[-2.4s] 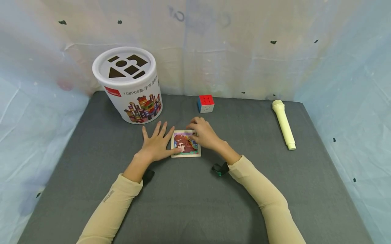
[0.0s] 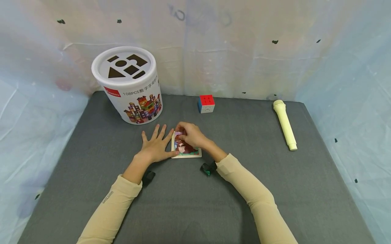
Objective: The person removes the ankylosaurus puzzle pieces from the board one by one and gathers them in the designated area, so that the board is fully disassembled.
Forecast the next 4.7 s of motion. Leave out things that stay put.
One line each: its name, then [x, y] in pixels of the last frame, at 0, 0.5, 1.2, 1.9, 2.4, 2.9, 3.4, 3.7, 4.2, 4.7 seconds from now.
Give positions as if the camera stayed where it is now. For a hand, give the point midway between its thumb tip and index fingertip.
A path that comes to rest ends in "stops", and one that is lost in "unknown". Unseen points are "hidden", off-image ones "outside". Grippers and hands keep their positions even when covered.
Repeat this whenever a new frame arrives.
purple and brown corner puzzle piece: [179, 135] [181, 134] [203, 132] [205, 134] [206, 134] [206, 134] [206, 134] [206, 135] [206, 135] hidden
right hand: [174, 135] [177, 132] [200, 129] [201, 132] [201, 134] [201, 135] [201, 135] [201, 135] [199, 133] [180, 138]

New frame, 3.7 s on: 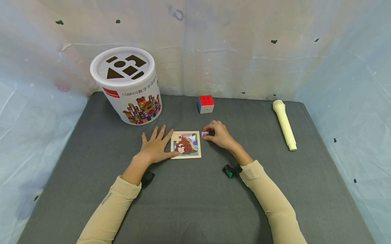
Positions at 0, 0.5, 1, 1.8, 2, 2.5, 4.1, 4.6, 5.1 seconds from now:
purple puzzle piece with brown spikes: [186, 137] [186, 137] [186, 136] [185, 136] [185, 136] [186, 135] [186, 135] [197, 130] [215, 134]
right hand: [200, 135] [198, 133] [179, 138] [177, 139] [177, 139] [178, 139] [181, 135] [192, 128] [210, 131]

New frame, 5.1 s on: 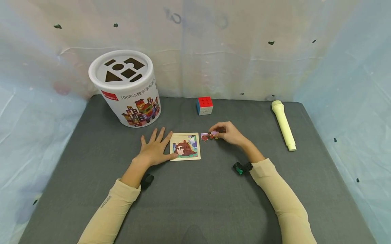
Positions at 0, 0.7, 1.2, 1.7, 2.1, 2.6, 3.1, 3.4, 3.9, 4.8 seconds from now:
white and green corner puzzle piece: [193, 139] [193, 139] [193, 139] [193, 139] [193, 139] [193, 139] [193, 138] [193, 138] [193, 137] [205, 132]
right hand: [209, 133] [211, 136] [212, 136] [212, 136] [208, 133] [190, 140] [187, 142] [187, 142] [185, 138] [200, 131]

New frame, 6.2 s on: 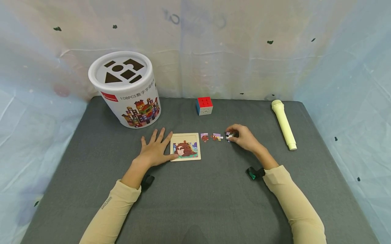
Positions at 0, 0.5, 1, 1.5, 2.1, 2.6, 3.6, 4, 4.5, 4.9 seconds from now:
right hand: [225, 136] [225, 136] [225, 137] [224, 137] [195, 137] [175, 147] [174, 147] [173, 147] [174, 148] [175, 145]

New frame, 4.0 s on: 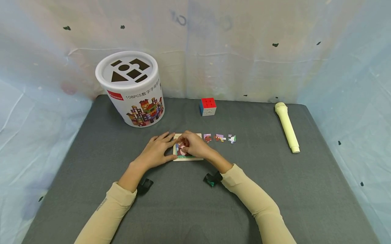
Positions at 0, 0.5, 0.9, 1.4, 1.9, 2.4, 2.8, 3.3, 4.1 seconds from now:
dinosaur head puzzle piece: [180, 146] [180, 146] [182, 144] [207, 145] [208, 148] stops
right hand: [176, 146] [177, 147] [178, 145] [204, 144] [206, 147] stops

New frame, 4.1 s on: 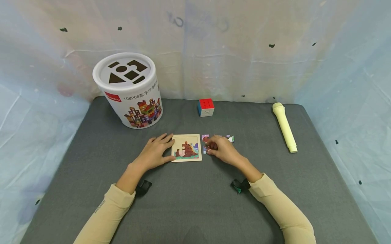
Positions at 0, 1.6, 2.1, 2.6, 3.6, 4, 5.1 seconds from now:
brown dinosaur body puzzle piece: [186, 147] [186, 147] [186, 147] [187, 147] [186, 146] [187, 145] [200, 145]
right hand: [204, 149] [181, 147] [181, 149] [182, 148] [183, 146] [182, 145] [195, 143]

